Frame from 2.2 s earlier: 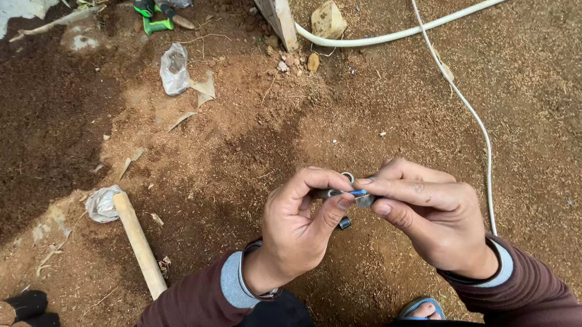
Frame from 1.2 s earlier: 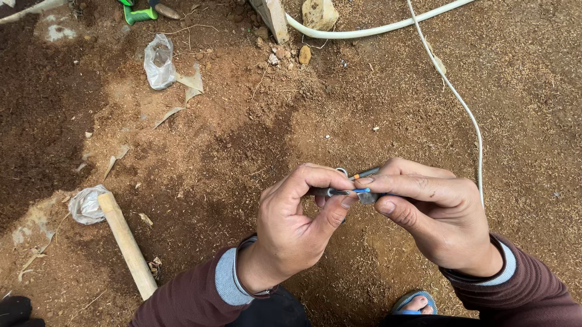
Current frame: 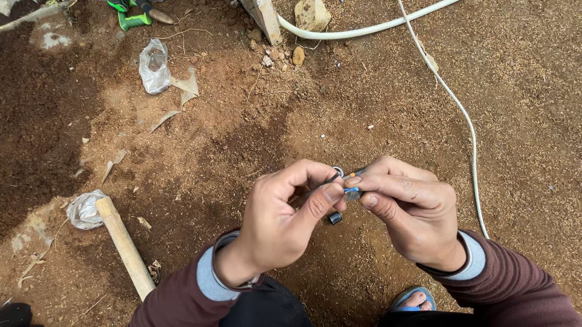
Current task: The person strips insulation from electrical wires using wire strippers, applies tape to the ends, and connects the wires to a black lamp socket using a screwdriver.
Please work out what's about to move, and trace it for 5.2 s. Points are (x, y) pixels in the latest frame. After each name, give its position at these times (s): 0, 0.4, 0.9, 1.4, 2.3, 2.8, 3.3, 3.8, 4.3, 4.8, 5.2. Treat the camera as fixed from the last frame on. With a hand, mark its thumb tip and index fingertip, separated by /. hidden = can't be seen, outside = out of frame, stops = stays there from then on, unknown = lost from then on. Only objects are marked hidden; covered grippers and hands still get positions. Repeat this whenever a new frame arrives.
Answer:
short grey-white cable with blue and black wires: (333, 179) (331, 173) (335, 169) (338, 169) (204, 243) (342, 182) (311, 198) (232, 215) (236, 213) stops
small blue-handled knife: (355, 195) (355, 191) (350, 186) (343, 173) (394, 179) (402, 186) (389, 172) (369, 193) (367, 192) (362, 190) (360, 187)
left hand: (337, 191)/(340, 186) (333, 185)/(342, 180) (325, 182)/(334, 173) (335, 178)/(325, 166) (335, 179)/(328, 175) (343, 189)/(339, 179) (342, 187)/(338, 180) (342, 186)/(338, 183) (343, 187)/(343, 175) stops
right hand: (364, 201)/(355, 185) (364, 196)/(354, 180) (360, 192)/(349, 177) (353, 181)/(345, 161) (354, 181)/(352, 149) (359, 185)/(357, 177) (386, 184)/(375, 143) (371, 200)/(363, 175) (367, 203)/(357, 174) (370, 197)/(359, 174) (367, 194)/(358, 174)

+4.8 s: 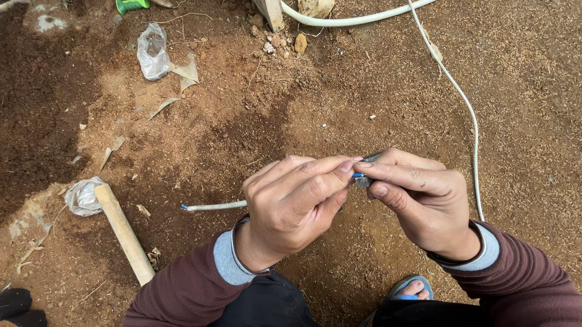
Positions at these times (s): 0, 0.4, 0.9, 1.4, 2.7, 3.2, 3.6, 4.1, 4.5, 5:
short grey-white cable with blue and black wires: (235, 204) (232, 202) (230, 199) (229, 193) (337, 157) (306, 189) stops
small blue-handled knife: (366, 183) (364, 180) (361, 175) (359, 170) (382, 200) (376, 177) (369, 183) (359, 186) (363, 190) (363, 191)
left hand: (349, 179)/(349, 167) (350, 179)/(349, 165) (345, 172)/(348, 158) (346, 167)/(346, 154) (337, 161)/(336, 158) (337, 176)/(340, 172) (343, 184)/(345, 178) (342, 184)/(345, 180) stops
right hand: (374, 190)/(362, 166) (371, 187)/(362, 167) (368, 182)/(361, 164) (369, 176)/(360, 159) (354, 199)/(350, 180) (378, 187)/(363, 157) (367, 197)/(350, 165) (367, 194)/(351, 169) (369, 199)/(353, 174) (371, 200)/(352, 175)

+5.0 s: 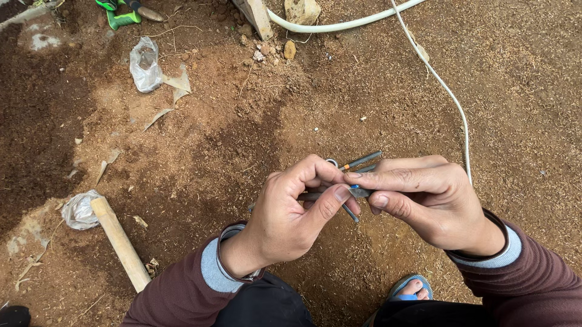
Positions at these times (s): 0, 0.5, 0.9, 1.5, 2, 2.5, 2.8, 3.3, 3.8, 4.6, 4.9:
short grey-white cable with blue and black wires: (309, 197) (307, 196) (308, 197) (307, 196) (304, 197) (301, 186) (306, 188) (305, 189) (321, 217) (296, 217) (317, 230)
small blue-handled knife: (366, 193) (363, 191) (362, 193) (361, 192) (357, 194) (365, 179) (364, 179) (409, 176) (396, 221) (458, 211) (412, 247)
left hand: (345, 189)/(348, 187) (343, 189)/(346, 187) (344, 190)/(346, 186) (343, 191)/(343, 185) (340, 194)/(341, 192) (342, 188)/(331, 176) (347, 185)/(340, 177) (344, 184)/(340, 180) (358, 223)/(352, 223) (335, 221)/(330, 219) (355, 238)/(347, 232)
right hand: (374, 202)/(354, 177) (374, 202)/(353, 176) (374, 202)/(353, 176) (371, 199)/(354, 179) (367, 199)/(351, 181) (360, 191)/(345, 162) (366, 187)/(367, 164) (373, 189)/(375, 145) (376, 231)/(375, 216) (418, 197)/(425, 187) (372, 240)/(373, 224)

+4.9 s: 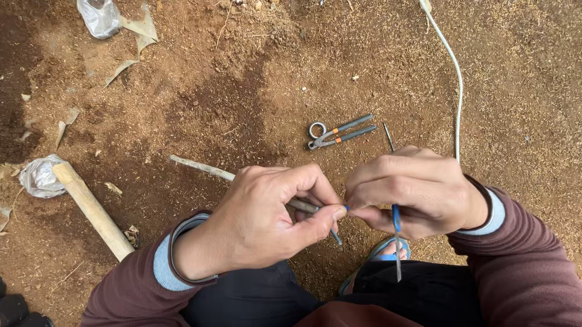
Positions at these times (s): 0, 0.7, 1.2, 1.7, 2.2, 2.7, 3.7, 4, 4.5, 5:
short grey-white cable with blue and black wires: (298, 204) (303, 209) (310, 206) (299, 189) (307, 191) (294, 150) (334, 149) (328, 154) (325, 163) (335, 143)
small blue-handled knife: (397, 223) (395, 232) (394, 225) (427, 188) (405, 193) (401, 126) (379, 160) (375, 163) (370, 167) (367, 165)
left hand: (338, 214)/(330, 207) (342, 220)/(331, 218) (344, 217)/(335, 212) (340, 196)/(331, 186) (346, 196)/(333, 187) (330, 148)/(328, 135) (358, 164)/(354, 148) (356, 166)/(350, 151) (352, 169)/(341, 154) (349, 158)/(355, 149)
right hand: (356, 214)/(358, 199) (351, 218)/(356, 209) (357, 215)/(358, 206) (374, 193)/(376, 169) (362, 182)/(362, 172) (417, 136)/(405, 91) (390, 173)/(375, 142) (386, 176)/(373, 146) (382, 177)/(371, 153) (380, 172)/(365, 153)

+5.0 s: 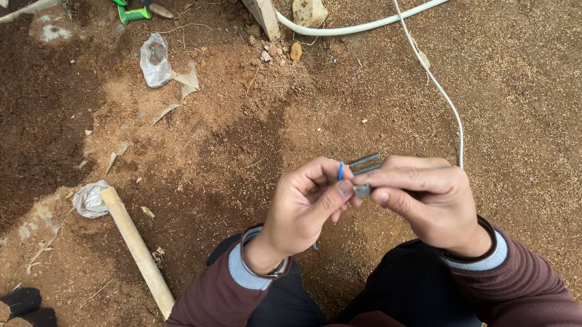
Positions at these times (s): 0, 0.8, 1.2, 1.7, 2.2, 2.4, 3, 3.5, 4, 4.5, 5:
short grey-white cable with blue and black wires: (340, 174) (347, 152) (355, 149) (313, 168) (249, 202) (253, 193) (263, 184) (262, 181) (269, 181) (331, 186) (261, 202)
small blue-handled knife: (365, 191) (363, 170) (363, 165) (357, 162) (352, 156) (350, 155) (377, 176) (375, 182) (365, 190) (360, 190) (361, 187)
left hand: (350, 185)/(355, 179) (353, 168)/(348, 159) (350, 161)/(350, 154) (344, 162)/(346, 154) (342, 155)/(346, 151) (339, 153)/(342, 148) (348, 177)/(349, 171) (353, 183)/(350, 173) (349, 187)/(357, 184) (346, 189)/(345, 186) (352, 196)/(340, 191)
right hand: (374, 196)/(362, 182) (369, 177)/(363, 156) (369, 172)/(363, 152) (365, 171)/(359, 152) (363, 167)/(355, 150) (358, 160)/(352, 143) (380, 186)/(369, 157) (377, 192)/(365, 170) (375, 193)/(365, 178) (367, 195)/(358, 179) (364, 192)/(358, 171)

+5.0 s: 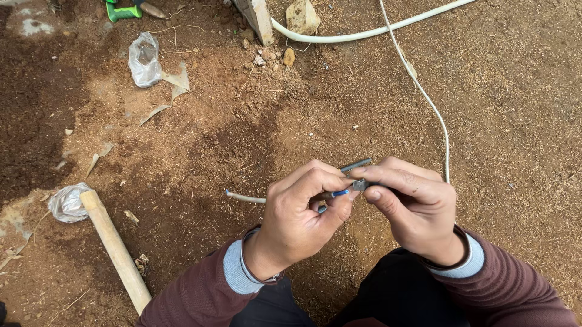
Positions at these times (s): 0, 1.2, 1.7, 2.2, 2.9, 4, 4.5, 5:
short grey-white cable with blue and black wires: (261, 201) (253, 194) (259, 189) (259, 190) (356, 195) (242, 182) (304, 183) (307, 183)
small blue-handled knife: (364, 185) (397, 179) (413, 193) (409, 182) (410, 205) (388, 191) (372, 169) (354, 189)
left hand: (355, 194)/(343, 189) (355, 194)/(347, 188) (366, 205)/(353, 198) (360, 201)/(353, 197) (361, 208)/(353, 216) (333, 195)/(325, 185) (328, 180)/(330, 174) (328, 185)/(324, 176)
right hand: (367, 191)/(361, 169) (374, 186)/(370, 179) (380, 201)/(376, 197) (377, 199)/(371, 197) (373, 208)/(383, 201) (345, 192)/(347, 182) (372, 179)/(360, 135) (360, 200)/(346, 173)

